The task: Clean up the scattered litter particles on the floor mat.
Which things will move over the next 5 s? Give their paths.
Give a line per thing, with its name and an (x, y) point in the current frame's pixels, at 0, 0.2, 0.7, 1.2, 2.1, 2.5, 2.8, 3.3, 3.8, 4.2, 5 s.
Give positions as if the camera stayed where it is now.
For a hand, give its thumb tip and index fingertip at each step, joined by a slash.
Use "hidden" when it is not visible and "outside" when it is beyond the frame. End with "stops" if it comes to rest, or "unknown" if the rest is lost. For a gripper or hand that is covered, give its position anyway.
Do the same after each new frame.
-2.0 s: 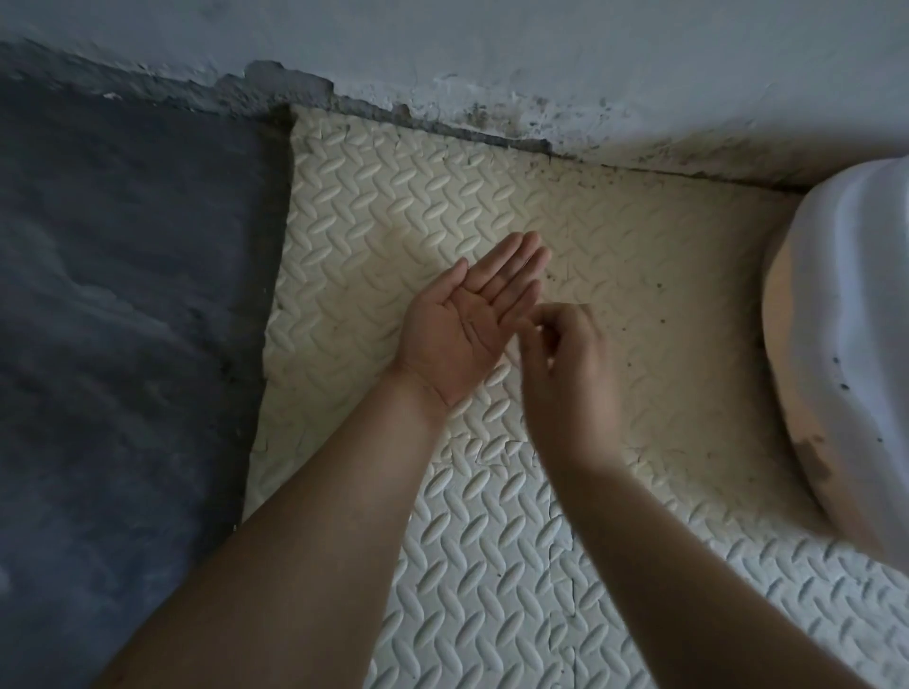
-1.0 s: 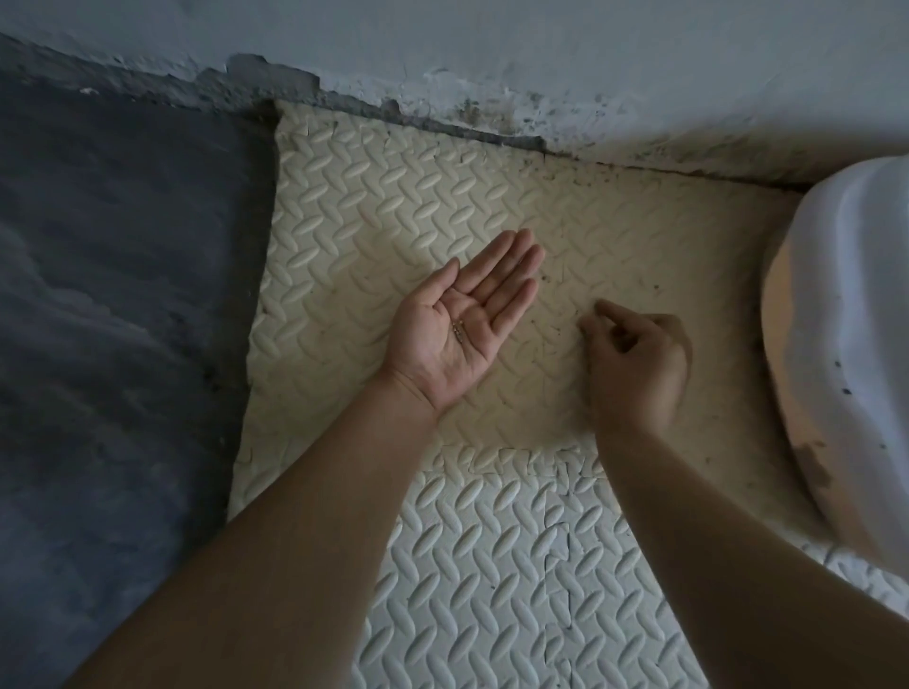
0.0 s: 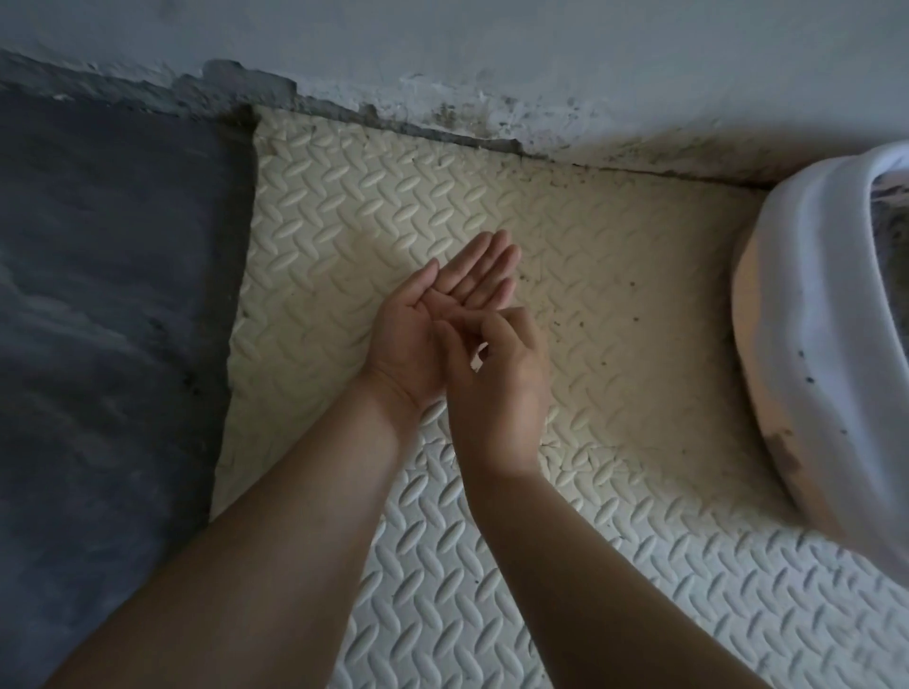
small gray cat litter particles: (436, 330) (436, 331) (432, 329) (433, 333) (413, 295) (417, 340) (432, 333) (424, 330) (399, 322) (393, 340) (403, 353)
left hand: (446, 271)/(505, 248) (448, 269)/(502, 249) (461, 274)/(508, 265) (442, 270)/(493, 253) (450, 235)/(497, 221) (455, 291)/(498, 292) (477, 283)/(517, 287) (469, 291)/(512, 295) (449, 279)/(490, 283) (442, 295)/(483, 297) (447, 306)/(491, 308)
right hand: (442, 322)/(446, 317) (552, 321)/(553, 292) (579, 371)/(596, 310) (563, 369)/(572, 300) (578, 372)/(582, 304) (506, 411)/(519, 342) (528, 335)/(551, 279) (500, 414)/(509, 354) (508, 299)/(542, 240) (537, 426)/(537, 362) (637, 445)/(678, 395)

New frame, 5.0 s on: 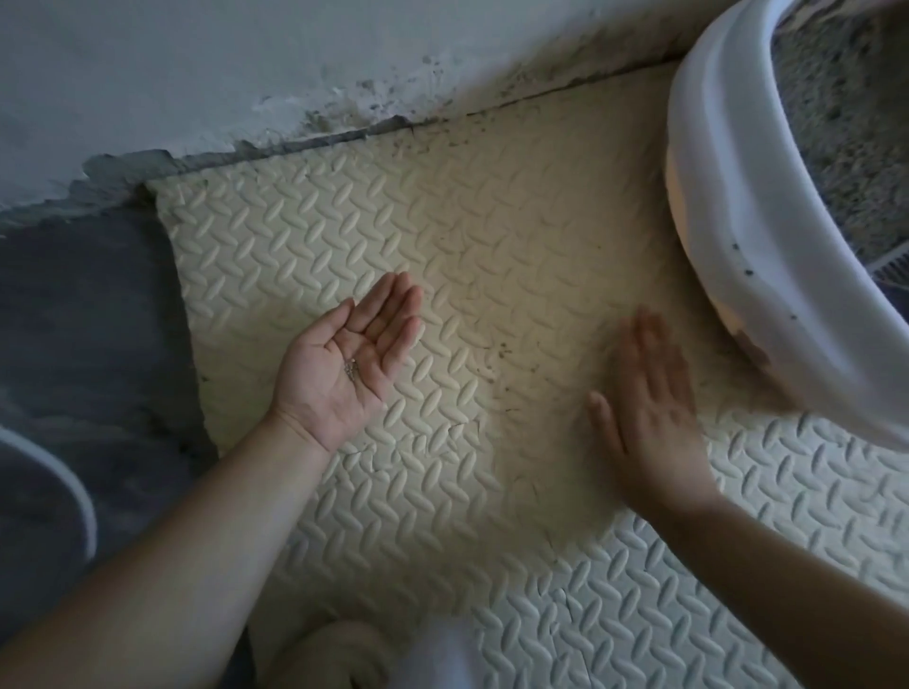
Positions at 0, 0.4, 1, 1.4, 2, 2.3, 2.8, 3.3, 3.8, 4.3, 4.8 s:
small gray cat litter particles: (351, 368) (342, 360) (367, 357) (350, 367) (339, 379) (344, 377) (353, 384) (355, 388) (371, 386) (410, 384) (437, 354)
left hand: (377, 311)/(422, 296) (372, 305)/(418, 290) (401, 307)/(449, 295) (379, 310)/(427, 297) (368, 321)/(417, 306) (372, 317)/(421, 301) (380, 326)/(429, 312) (387, 326)/(429, 314) (382, 320)/(431, 304) (415, 318)/(462, 298) (443, 299)/(493, 275)
right hand: (593, 387)/(629, 322) (483, 370)/(544, 321) (627, 414)/(690, 373) (476, 359)/(526, 307) (458, 355)/(462, 292) (510, 450)/(489, 392) (508, 411)/(514, 361) (497, 389)/(499, 375) (520, 388)/(522, 394) (495, 372)/(497, 370) (435, 374)/(431, 367)

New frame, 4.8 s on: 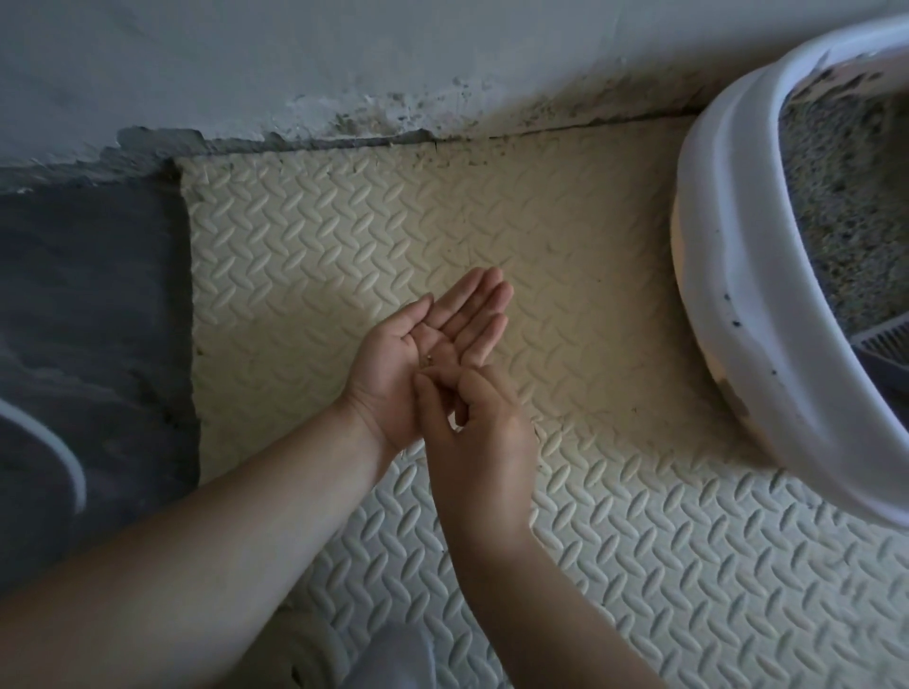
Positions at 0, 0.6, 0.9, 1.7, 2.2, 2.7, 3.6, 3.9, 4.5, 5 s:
small gray cat litter particles: (428, 361) (370, 368) (368, 373) (380, 382) (388, 382) (396, 381) (365, 388) (375, 390) (373, 394) (370, 398)
left hand: (441, 308)/(492, 292) (383, 316)/(434, 304) (388, 318)/(436, 307) (395, 317)/(445, 300) (425, 316)/(480, 300) (411, 322)/(459, 305) (379, 328)/(424, 311) (388, 329)/(435, 313) (391, 333)/(437, 317) (386, 336)/(434, 321)
right hand: (421, 379)/(418, 371) (496, 419)/(512, 388) (488, 403)/(497, 392) (481, 389)/(483, 392) (405, 382)/(400, 373) (482, 388)/(491, 367) (514, 430)/(520, 423) (548, 424)/(553, 421) (540, 427)/(545, 425) (494, 402)/(498, 399)

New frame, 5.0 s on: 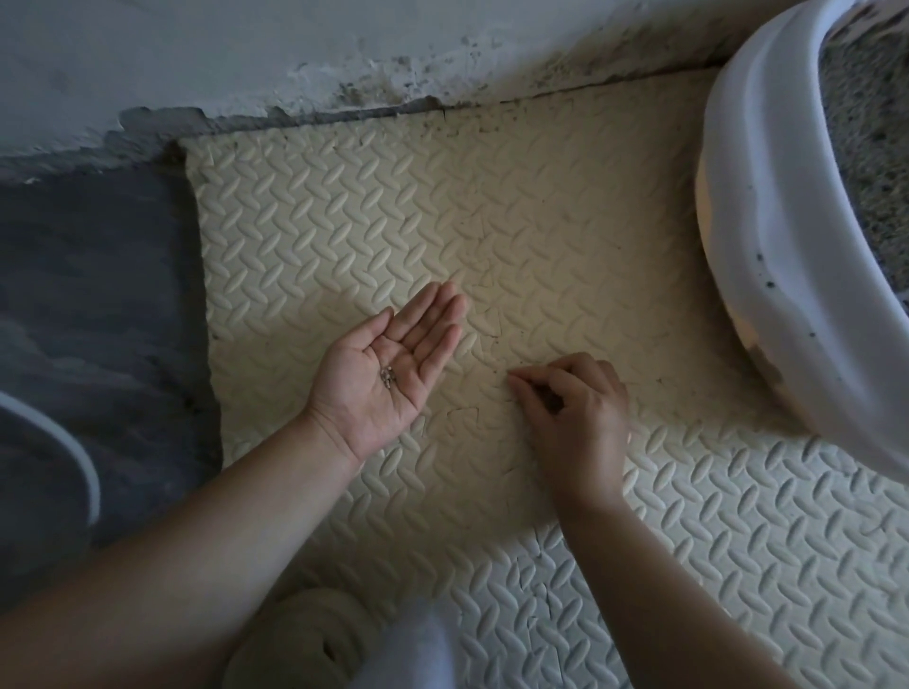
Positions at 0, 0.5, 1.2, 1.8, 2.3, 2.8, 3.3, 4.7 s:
small gray cat litter particles: (388, 376) (390, 373) (417, 362) (389, 367) (385, 371) (379, 365) hidden (377, 368)
left hand: (401, 312)/(450, 296) (403, 308)/(452, 290) (429, 304)/(480, 283) (403, 307)/(444, 286) (397, 308)/(441, 289) (389, 304)/(435, 283) (421, 299)/(474, 275) (383, 306)/(429, 283)
right hand: (514, 377)/(518, 374) (514, 376)/(524, 379) (421, 382)/(414, 371) (489, 379)/(501, 354) (524, 363)/(525, 363) (519, 361)/(527, 365) (414, 355)/(422, 362) (490, 333)/(492, 337)

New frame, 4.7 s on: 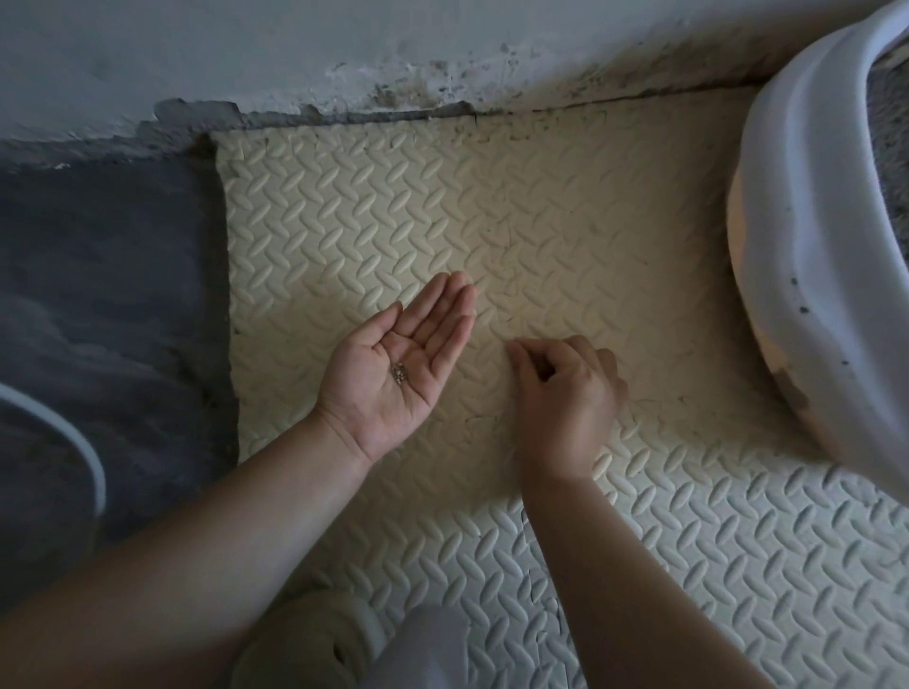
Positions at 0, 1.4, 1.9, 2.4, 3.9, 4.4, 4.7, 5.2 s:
small gray cat litter particles: (399, 372) (443, 386) (382, 355) (363, 364) (375, 370) (379, 367) stops
left hand: (408, 310)/(455, 289) (460, 329)/(514, 321) (390, 299)/(441, 281) (369, 302)/(422, 281) (388, 309)/(438, 291) (394, 307)/(444, 289) stops
right hand: (512, 343)/(513, 346) (523, 397)/(522, 361) (535, 407)/(618, 387) (482, 323)/(541, 273) (550, 393)/(577, 323) (508, 380)/(525, 319) (551, 351)/(565, 318) (523, 332)/(527, 330)

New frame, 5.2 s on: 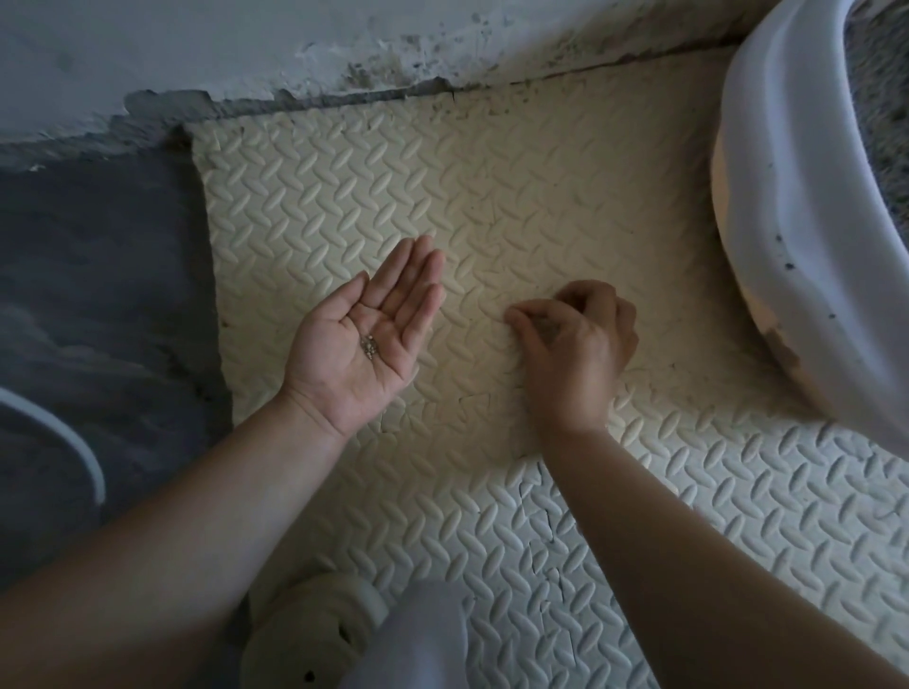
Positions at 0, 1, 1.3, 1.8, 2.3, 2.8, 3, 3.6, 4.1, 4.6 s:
small gray cat litter particles: (369, 347) (430, 271) (452, 244) hidden hidden hidden hidden hidden hidden hidden
left hand: (379, 287)/(428, 265) (452, 247)/(508, 222) (451, 182)/(515, 141) unknown
right hand: (512, 309)/(516, 306) (459, 300)/(460, 284) (477, 197)/(480, 185) unknown

